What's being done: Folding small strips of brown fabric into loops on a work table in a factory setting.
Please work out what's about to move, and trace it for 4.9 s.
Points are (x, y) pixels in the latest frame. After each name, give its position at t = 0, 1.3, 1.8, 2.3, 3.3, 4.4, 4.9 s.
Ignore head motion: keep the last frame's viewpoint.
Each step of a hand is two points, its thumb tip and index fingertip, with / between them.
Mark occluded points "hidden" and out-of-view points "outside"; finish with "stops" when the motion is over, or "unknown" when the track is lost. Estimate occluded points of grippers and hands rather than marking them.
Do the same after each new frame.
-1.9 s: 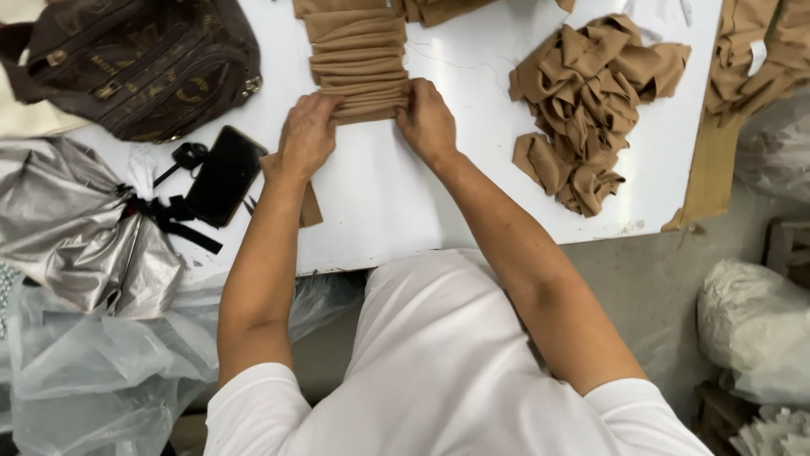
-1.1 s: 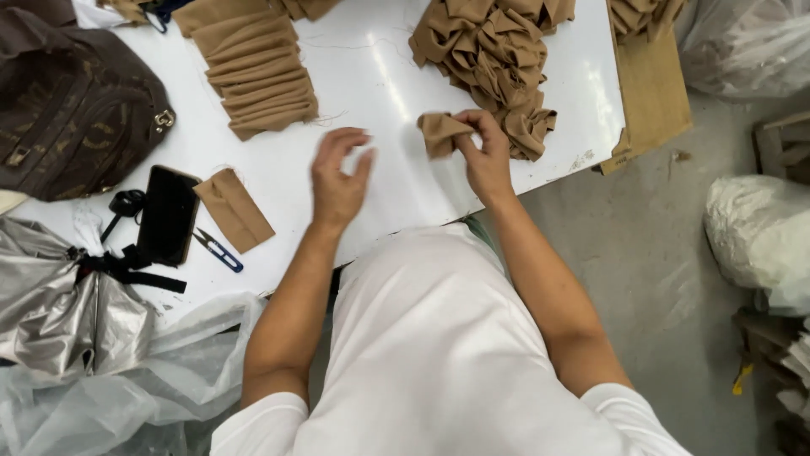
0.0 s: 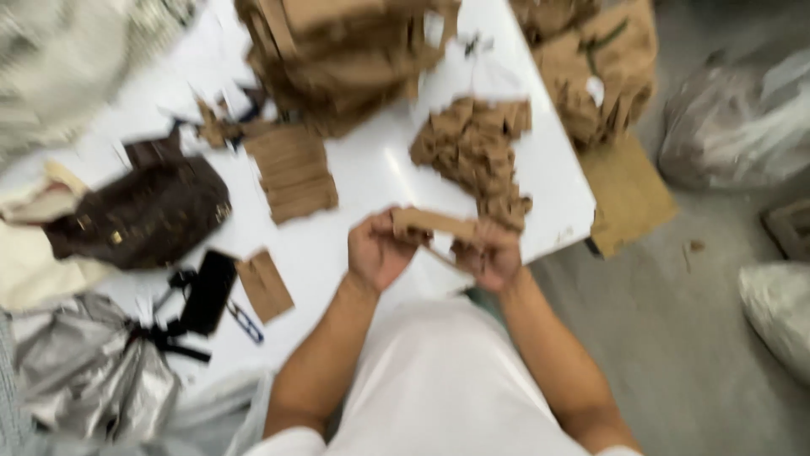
brown fabric strip: (435, 229) (416, 239) (383, 262) (319, 236) (314, 216) stops
brown fabric strip: (509, 210) (509, 210) (509, 210) (509, 210) (509, 210) (518, 224) (489, 220)
brown fabric strip: hidden hidden hidden hidden hidden (491, 230) (471, 227)
left hand: (391, 224)/(394, 232) (355, 217)/(362, 229) (340, 250)/(337, 265) (296, 245)/(289, 236) (324, 238)/(303, 226) (492, 266)/(467, 227) (433, 237)/(421, 234)
right hand: (485, 228)/(484, 244) (472, 228)/(464, 232) (425, 249)/(427, 255) (350, 233)/(351, 222) (423, 238)/(423, 224) (540, 218)/(537, 221) (504, 230)/(513, 221)

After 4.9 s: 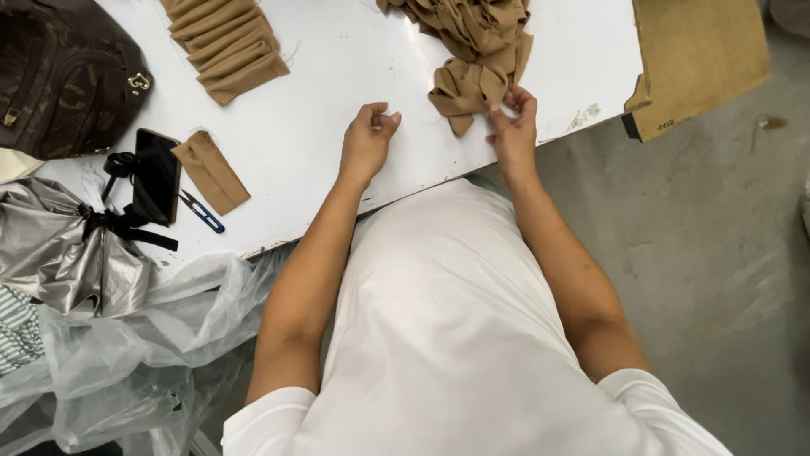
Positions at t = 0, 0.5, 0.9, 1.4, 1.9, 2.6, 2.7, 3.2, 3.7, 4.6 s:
brown fabric strip: (478, 87) (464, 85) (464, 88) (473, 100) (497, 114) (496, 114) (482, 121) (469, 136) (475, 154) (396, 130)
brown fabric strip: (452, 99) (443, 99) (443, 102) (434, 134) (413, 127) stops
left hand: (398, 114)/(386, 108) (441, 123)/(428, 114) (435, 127)/(432, 106) (416, 134)/(414, 107) (446, 111)/(450, 84) (441, 113)/(426, 105) (433, 101)/(413, 100) (417, 111)/(428, 111) (434, 138)/(434, 128) (330, 120)/(328, 83)
right hand: (494, 103)/(511, 90) (457, 106)/(455, 96) (458, 113)/(455, 103) (494, 93)/(489, 89) (542, 89)/(529, 97) (559, 100)/(549, 115) (557, 111)/(546, 125) (526, 98)/(506, 94) (524, 134)/(518, 147) (446, 108)/(451, 130)

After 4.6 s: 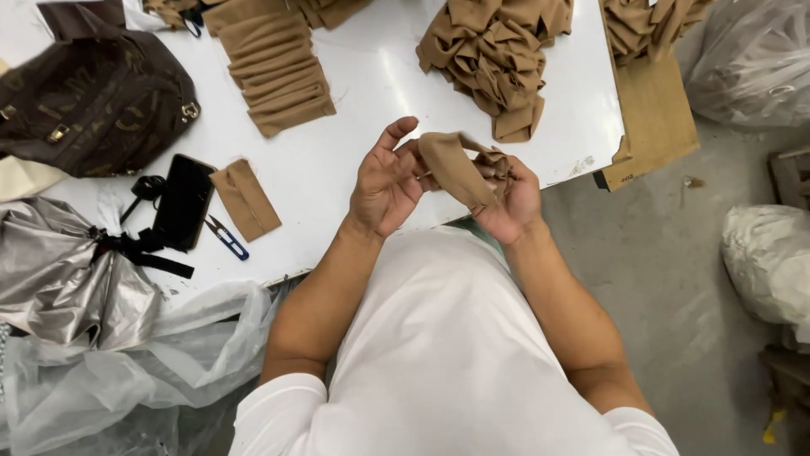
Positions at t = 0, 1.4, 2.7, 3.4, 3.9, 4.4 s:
brown fabric strip: (461, 170) (428, 154) (299, 124) stops
left hand: (416, 158)/(413, 127) (392, 162)/(397, 139) (275, 140)/(271, 125) (291, 134)/(259, 109) (326, 96)/(300, 62) (422, 174)/(419, 151)
right hand: (497, 155)/(503, 173) (466, 139)/(463, 143) (331, 119)/(331, 106) (408, 123)/(412, 103) (467, 169)/(475, 152) (463, 182)/(467, 169)

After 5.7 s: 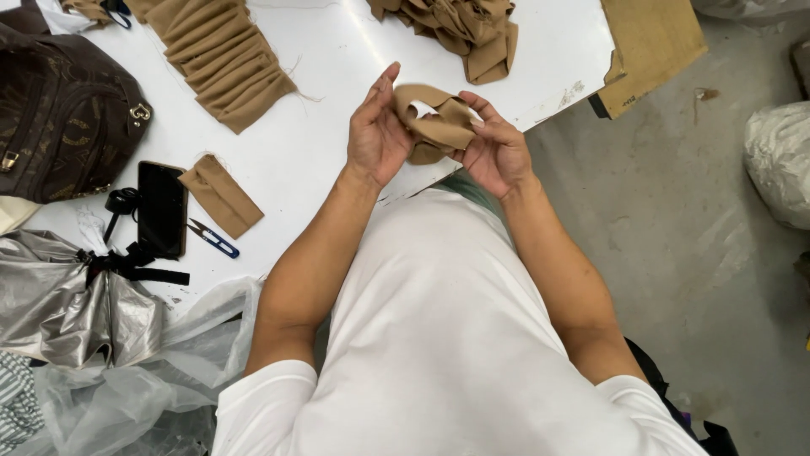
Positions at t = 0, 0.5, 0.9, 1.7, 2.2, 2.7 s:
brown fabric strip: (434, 123) (521, 136) (496, 131) (621, 135) (735, 146) (660, 134)
left hand: (386, 83)/(397, 66) (473, 152)/(450, 98) (415, 96)/(420, 95) (448, 122)/(448, 109) (488, 132)/(490, 135) (485, 122)/(511, 116)
right hand: (473, 123)/(463, 99) (492, 115)/(498, 81) (493, 124)/(491, 87) (523, 87)/(519, 79) (549, 56)/(527, 57) (509, 52)/(495, 56)

